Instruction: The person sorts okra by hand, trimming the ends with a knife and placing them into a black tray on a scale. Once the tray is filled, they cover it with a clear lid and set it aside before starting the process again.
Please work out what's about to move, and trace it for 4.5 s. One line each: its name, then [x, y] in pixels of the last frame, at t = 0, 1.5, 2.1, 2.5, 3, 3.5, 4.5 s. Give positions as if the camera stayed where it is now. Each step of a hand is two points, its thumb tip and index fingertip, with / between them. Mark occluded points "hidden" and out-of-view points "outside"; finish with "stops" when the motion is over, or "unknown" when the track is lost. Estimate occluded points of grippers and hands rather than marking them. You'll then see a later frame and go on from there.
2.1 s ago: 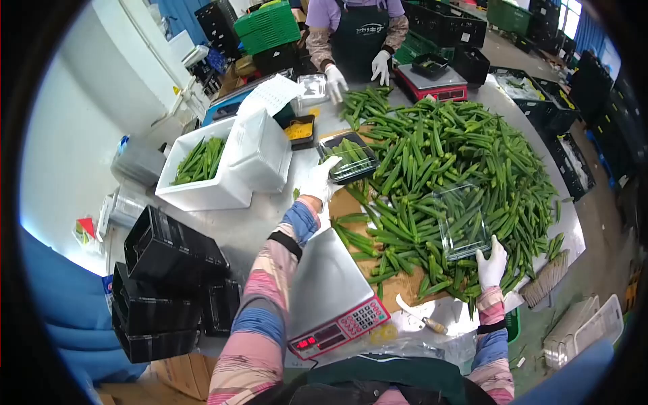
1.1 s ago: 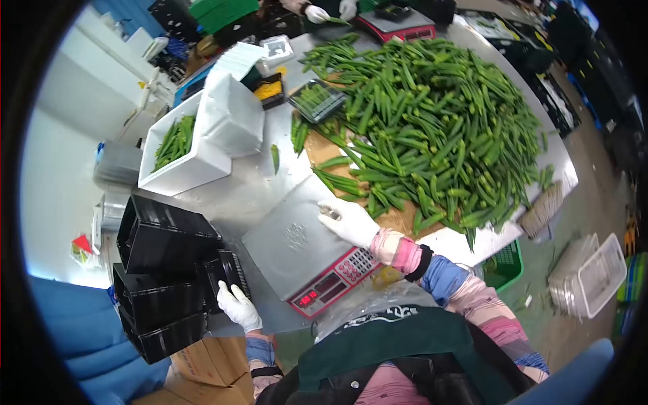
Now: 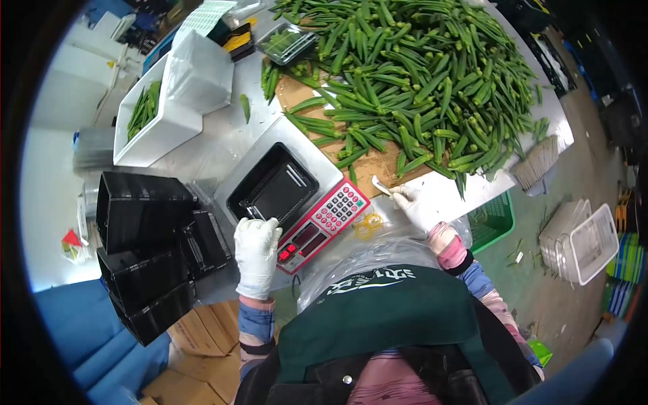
curved knife with wooden handle: [392, 194] hidden [407, 201] stops
large bunch of okra pods: hidden [385, 175] [358, 188] [365, 174] [356, 191] [360, 193] [371, 190]
left hand: [280, 233]/[275, 219] [377, 187]/[372, 169] [370, 187]/[371, 174] [382, 173]/[383, 160] [369, 185]/[373, 175] [383, 191]/[382, 175] [386, 192]/[388, 178]
right hand: [395, 196]/[393, 191] [394, 170]/[387, 163] [437, 104]/[439, 105] [392, 177]/[391, 172] [472, 103]/[485, 108] [468, 152]/[454, 148] [540, 112]/[528, 96]

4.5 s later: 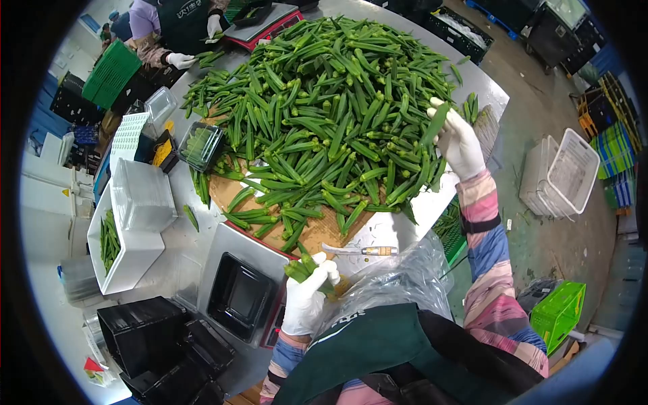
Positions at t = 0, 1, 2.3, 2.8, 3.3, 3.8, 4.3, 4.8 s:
large bunch of okra pods: [309, 273] [319, 276] [327, 282] [327, 281] [332, 288] [333, 291] stops
left hand: [322, 270]/[322, 255] [331, 270]/[328, 254] [337, 275]/[335, 263] [336, 273]/[334, 260] [342, 281]/[338, 267] [344, 284]/[338, 272] stops
right hand: [449, 113]/[433, 101] [400, 98]/[404, 97] [402, 124]/[412, 115] [465, 172]/[461, 157] [462, 195]/[461, 194] [433, 193]/[428, 196] [475, 208]/[465, 204] [413, 168]/[412, 163]

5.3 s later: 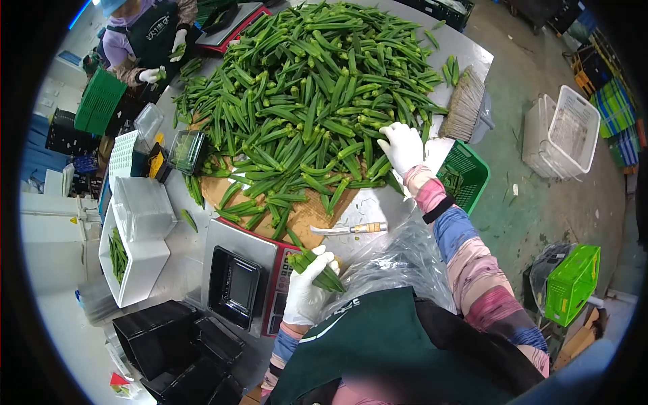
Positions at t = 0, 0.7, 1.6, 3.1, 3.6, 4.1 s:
large bunch of okra pods: [316, 270] [318, 270] [320, 270] [298, 267] [290, 270] [289, 270]
left hand: [323, 260]/[320, 249] [325, 261]/[322, 250] [327, 259]/[325, 250] [305, 259]/[303, 245] [294, 260]/[295, 247] [293, 260]/[293, 248]
right hand: [380, 143]/[383, 136] [424, 155]/[405, 150] [416, 174]/[414, 168] [317, 163]/[319, 160] [282, 120]/[284, 108] [382, 153]/[384, 154]

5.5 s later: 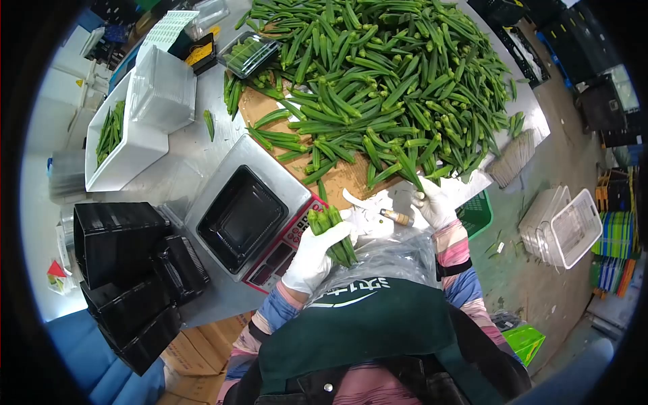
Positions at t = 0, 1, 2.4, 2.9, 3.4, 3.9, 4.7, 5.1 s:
left hand: [345, 228]/[345, 215] [344, 228]/[344, 217] [335, 226]/[348, 208] [355, 243]/[356, 214] [344, 228]/[354, 212] [334, 220]/[343, 202] [308, 212]/[342, 197] [303, 212]/[350, 194]
right hand: [421, 181]/[413, 175] [390, 179]/[388, 164] [410, 165]/[414, 159] [410, 192]/[399, 197] [401, 172]/[404, 180] [438, 155]/[428, 154] [370, 215]/[365, 206] [371, 219]/[362, 211]

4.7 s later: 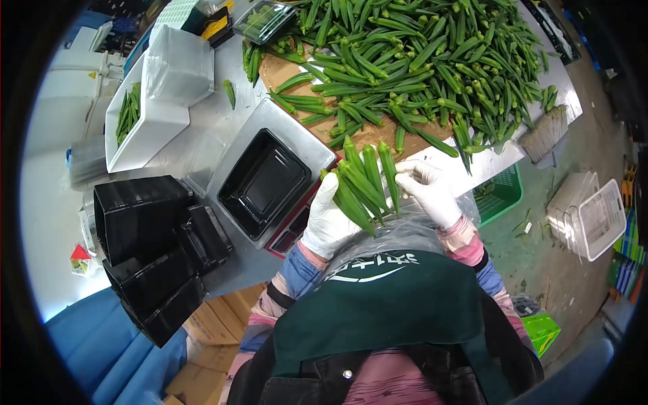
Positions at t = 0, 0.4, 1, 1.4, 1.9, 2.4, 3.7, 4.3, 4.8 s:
curved knife with wooden handle: [411, 176] [411, 176] [411, 176] [411, 176] [411, 176] [411, 176] [411, 176] [432, 203] [420, 214]
large bunch of okra pods: [359, 186] [360, 187] [376, 200] [399, 213] [409, 216] [403, 217] [409, 225] [404, 225] [408, 229]
left hand: [330, 173]/[368, 158] [324, 173]/[376, 156] [392, 213]/[395, 170] [402, 227]/[418, 190] [417, 234]/[427, 200] [411, 234]/[421, 208] [416, 242]/[418, 224] [410, 246]/[414, 218] [413, 251]/[417, 221]
right hand: [397, 179]/[393, 169] [399, 183]/[389, 174] [399, 173]/[401, 149] [460, 144]/[445, 135] [453, 190]/[453, 168] [403, 223]/[399, 188] [420, 211]/[416, 199] [432, 205]/[433, 194] [444, 223]/[440, 211]

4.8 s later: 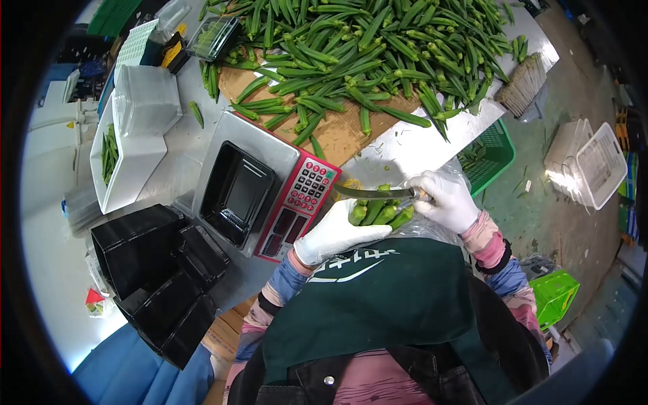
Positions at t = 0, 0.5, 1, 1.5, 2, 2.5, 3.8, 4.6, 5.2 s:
curved knife with wooden handle: [387, 193] [388, 165] [388, 167] [388, 167] [388, 167] [388, 167] [372, 154] [390, 166] hidden
large bunch of okra pods: [380, 212] [287, 189] [243, 193] stops
small bunch of okra pods: hidden [430, 105] [426, 97] [429, 112] [331, 198] [336, 196] [343, 183] [335, 194] [319, 198]
left hand: [388, 234]/[390, 201] [320, 199]/[297, 154] [253, 201]/[221, 175] [237, 189]/[208, 172] [333, 179]/[344, 169] [338, 177]/[348, 166] [356, 169]/[359, 161] [351, 182]/[357, 166] [339, 189]/[348, 176]
right hand: [420, 198]/[411, 186] [402, 156]/[404, 145] [423, 102]/[429, 90] [437, 110]/[419, 99] [434, 140]/[446, 135] [461, 140]/[454, 130] [384, 178]/[389, 163] [393, 149]/[395, 140] [318, 84]/[315, 80]

